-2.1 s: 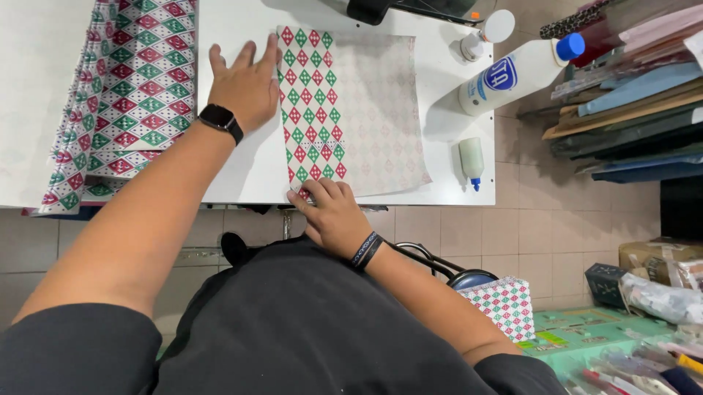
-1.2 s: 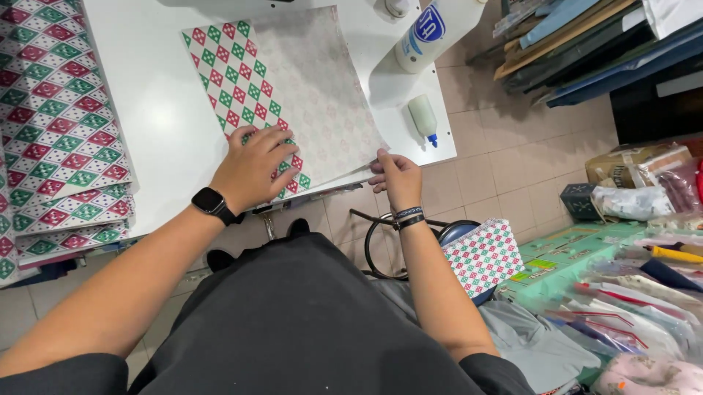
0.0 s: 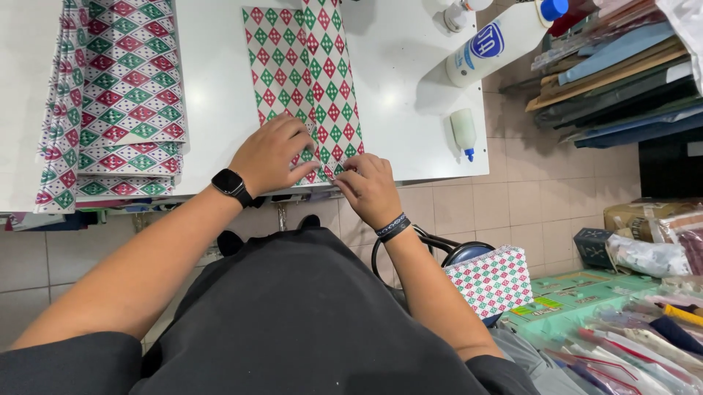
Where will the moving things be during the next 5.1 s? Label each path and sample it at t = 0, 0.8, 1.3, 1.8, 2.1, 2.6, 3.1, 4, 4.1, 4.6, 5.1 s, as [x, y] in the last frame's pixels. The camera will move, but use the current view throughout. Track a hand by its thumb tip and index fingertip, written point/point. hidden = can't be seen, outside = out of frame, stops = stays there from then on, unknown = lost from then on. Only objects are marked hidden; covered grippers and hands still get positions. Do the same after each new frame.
red and green diamond-patterned paper sheet: [308, 94] [306, 95] [300, 94] [298, 95] [298, 96] [298, 96] [298, 97] [304, 112] stops
left hand: [316, 163]/[307, 149] [317, 170]/[318, 168] [329, 173]/[318, 171] [323, 166]/[344, 175] [321, 165]/[345, 177] [320, 164]/[351, 178] [333, 176]/[354, 172] [274, 144]/[279, 132] [278, 145]/[285, 122] [279, 157]/[253, 116] [281, 147]/[235, 108]
right hand: [337, 180]/[340, 179] [340, 185]/[335, 169] [347, 207]/[356, 163] [372, 181]/[356, 161] [371, 152]/[352, 136] [357, 82]/[337, 68] [340, 38]/[330, 18] [312, 159]/[298, 130] [297, 168]/[289, 127] [343, 161]/[359, 112] [360, 163]/[379, 111]

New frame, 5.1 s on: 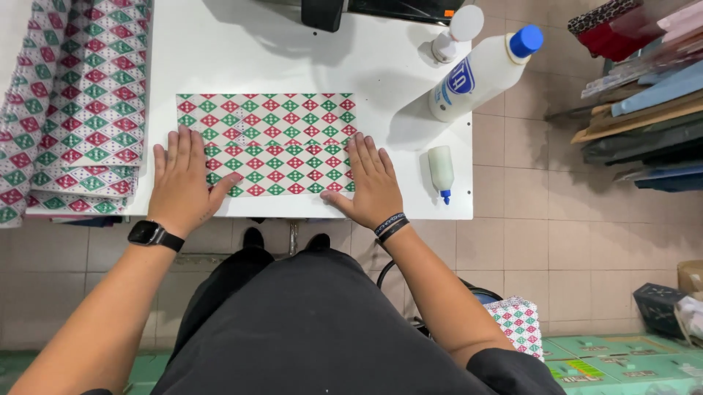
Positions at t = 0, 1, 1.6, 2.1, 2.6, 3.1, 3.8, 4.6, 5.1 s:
red and green diamond-patterned paper sheet: [267, 144] [290, 185] [410, 259] [507, 343] [487, 345] [473, 342] [543, 341] hidden hidden
left hand: [235, 175]/[198, 135] [309, 151]/[297, 121] [395, 240]/[381, 224] [531, 342]/[528, 321] [482, 319]/[476, 300] [465, 321]/[451, 308] [536, 216]/[526, 204] [648, 267]/[635, 264] outside
right hand: [319, 196]/[350, 143] [298, 229]/[294, 235] [409, 295]/[402, 304] [517, 378]/[512, 379] [485, 369]/[483, 371] [485, 364]/[476, 372] [564, 347]/[561, 364] [568, 318]/[559, 324] outside

